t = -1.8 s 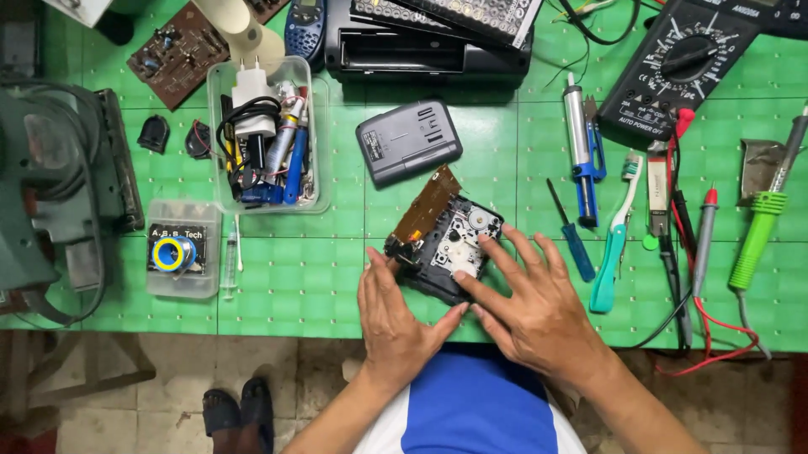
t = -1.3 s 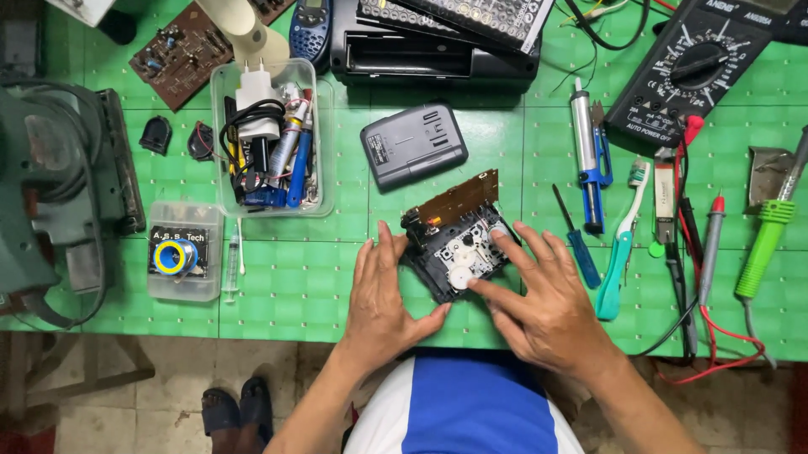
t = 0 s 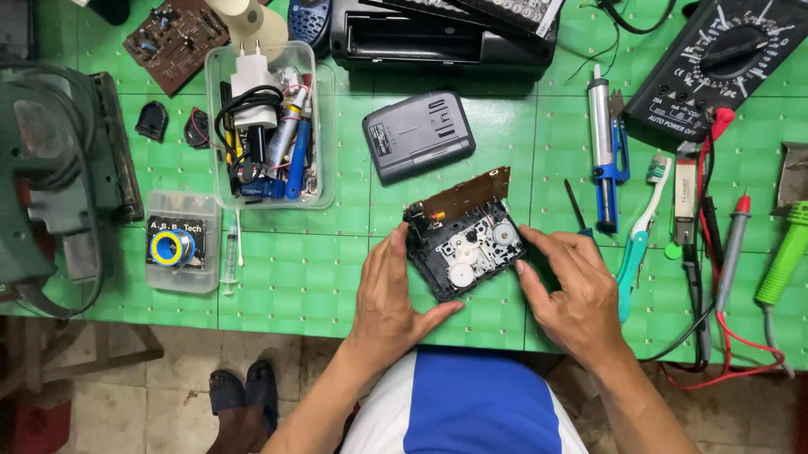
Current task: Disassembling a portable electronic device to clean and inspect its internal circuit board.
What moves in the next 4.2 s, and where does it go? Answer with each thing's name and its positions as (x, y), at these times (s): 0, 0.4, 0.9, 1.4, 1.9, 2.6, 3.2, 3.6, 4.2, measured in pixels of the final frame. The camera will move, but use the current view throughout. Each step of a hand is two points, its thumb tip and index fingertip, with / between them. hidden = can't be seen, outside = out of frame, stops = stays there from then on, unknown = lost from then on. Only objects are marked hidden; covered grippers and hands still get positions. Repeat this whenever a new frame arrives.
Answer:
portable cassette player body: (470, 252) (468, 250) (461, 265) (456, 275) (451, 269) (449, 267) (449, 287) (442, 272) (439, 255)
orange-brown cassette player circuit board: (460, 201) (458, 190) (457, 198) (456, 210) (451, 233) (444, 249) (436, 254) hidden hidden
left hand: (464, 300)/(396, 229) (459, 296)/(403, 210) (449, 323)/(378, 190) (437, 326)/(384, 191) (429, 323)/(384, 190) (430, 298)/(425, 229) (392, 222)/(436, 263) (433, 227)/(475, 251) (416, 224)/(456, 236)
right hand: (522, 260)/(523, 232) (511, 263)/(514, 237) (518, 274)/(523, 234) (493, 196)/(484, 185) (500, 234)/(493, 228) (477, 293)/(474, 259) (493, 283)/(468, 246) (467, 241)/(440, 204) (428, 327)/(455, 189)

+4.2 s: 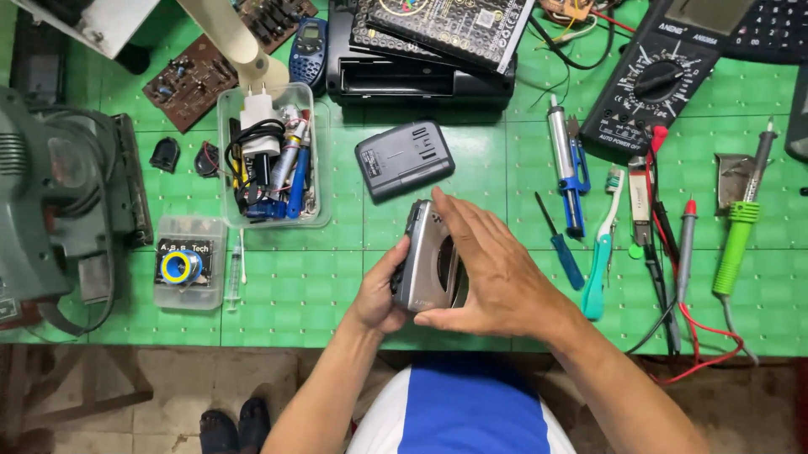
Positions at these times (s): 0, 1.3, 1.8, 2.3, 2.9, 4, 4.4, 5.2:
portable cassette player body: (427, 257) (419, 251) (420, 252) (414, 255) (426, 264) (460, 280) (462, 281) (455, 275)
orange-brown cassette player circuit board: hidden (374, 211) (366, 225) (362, 222) (380, 227) (434, 225) (435, 225) (425, 229)
left hand: (406, 233)/(443, 243) (394, 245)/(393, 208) (391, 252)/(389, 217) (387, 256)/(379, 213) (413, 287)/(385, 220) (441, 263)/(455, 226) (444, 263)/(457, 227) (434, 267)/(443, 216)
right hand: (420, 322)/(437, 194) (458, 289)/(473, 248) (473, 277)/(477, 267) (474, 282)/(476, 268) (467, 303)/(481, 246) (497, 245)/(479, 227) (499, 248)/(480, 230) (466, 327)/(494, 233)

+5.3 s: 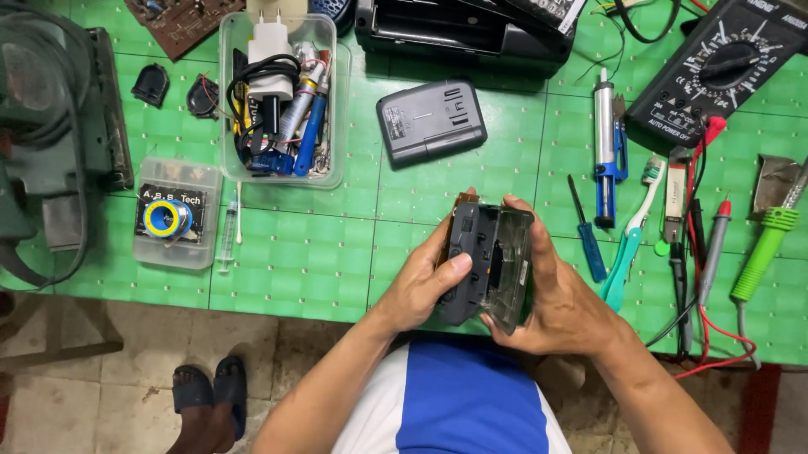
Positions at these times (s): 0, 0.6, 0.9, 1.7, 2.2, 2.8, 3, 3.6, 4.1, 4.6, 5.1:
portable cassette player body: (486, 264) (475, 255) (482, 255) (470, 256) (455, 252) (450, 253) (449, 251) (450, 250) (459, 242) (498, 209) (500, 210)
orange-brown cassette player circuit board: (460, 207) (437, 244) (444, 245) (439, 208) (428, 195) (439, 192) (439, 191) (442, 191) (413, 199) (442, 226) (445, 237)
left hand: (466, 256)/(473, 197) (463, 272)/(446, 190) (473, 275)/(445, 194) (459, 270)/(445, 197) (436, 253)/(429, 191) (408, 240)/(458, 207) (407, 235)/(469, 218) (406, 233)/(468, 213) (424, 234)/(444, 212) (457, 215)/(438, 184) (446, 232)/(447, 204)
right hand: (483, 315)/(539, 229) (490, 291)/(504, 263) (491, 287)/(496, 277) (496, 293)/(493, 288) (484, 328)/(466, 277) (466, 321)/(449, 285) (462, 317)/(447, 286) (461, 315)/(447, 283) (469, 301)/(474, 274) (510, 260)/(514, 247) (533, 240)/(517, 230)

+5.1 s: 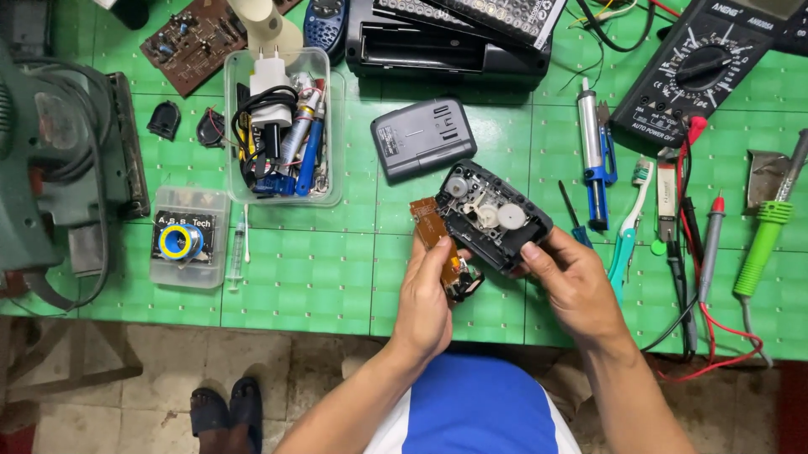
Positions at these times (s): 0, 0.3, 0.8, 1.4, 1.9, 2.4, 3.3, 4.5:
orange-brown cassette player circuit board: (441, 245) (443, 262) (445, 279) (446, 279) (446, 280) (452, 282) (453, 273) (453, 273)
left hand: (442, 240)/(442, 213) (443, 262)/(439, 230) (443, 291)/(442, 263) (441, 296)/(442, 273) (431, 300)/(419, 314) (438, 304)/(442, 317) (452, 201)/(449, 160) (445, 202)/(456, 185)
right hand: (526, 243)/(511, 234) (529, 247)/(507, 235) (528, 242)/(510, 245) (535, 240)/(540, 229) (534, 241)/(540, 231) (534, 238)/(540, 231) (510, 256)/(539, 226) (507, 235)/(525, 211)

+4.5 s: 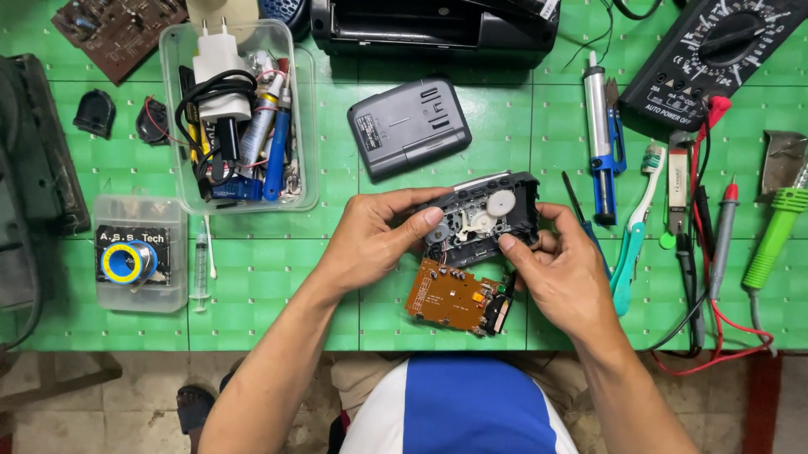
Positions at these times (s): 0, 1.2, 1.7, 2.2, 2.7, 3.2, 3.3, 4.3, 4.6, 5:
left hand: (442, 212)/(452, 190) (437, 209)/(448, 187) (440, 210)/(451, 186) (440, 212)/(451, 188) (432, 199)/(444, 176) (420, 190)/(432, 174) (419, 191)/(431, 174) (444, 255)/(406, 209) (449, 248)/(422, 216) (450, 247)/(421, 217)
right hand: (508, 240)/(527, 210) (509, 243)/(529, 210) (502, 232)/(524, 206) (505, 233)/(525, 206) (519, 236)/(528, 209) (526, 238)/(531, 213) (527, 239)/(534, 214) (512, 248)/(525, 182) (510, 251)/(530, 185) (511, 249)/(532, 189)

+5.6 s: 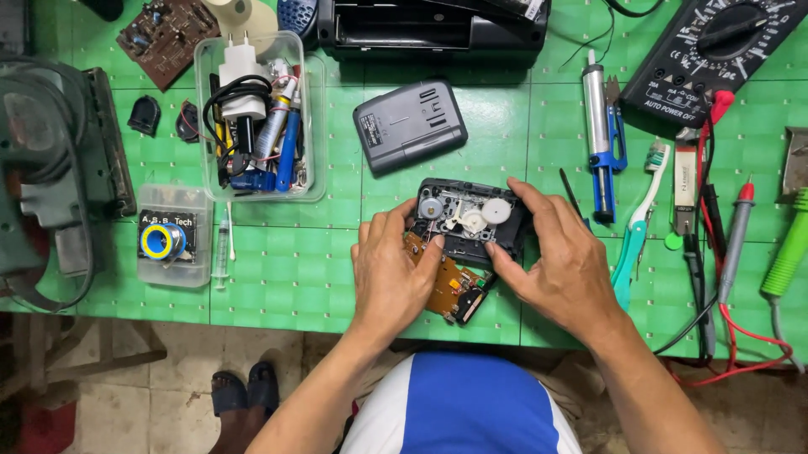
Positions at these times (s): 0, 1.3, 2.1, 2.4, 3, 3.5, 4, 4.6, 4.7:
left hand: (437, 240)/(415, 203) (438, 239)/(420, 211) (438, 237)/(420, 209) (439, 237)/(422, 208) (436, 236)/(418, 199) (439, 229)/(419, 204) (464, 249)/(412, 196) (473, 255)/(417, 194) (472, 254)/(418, 193)

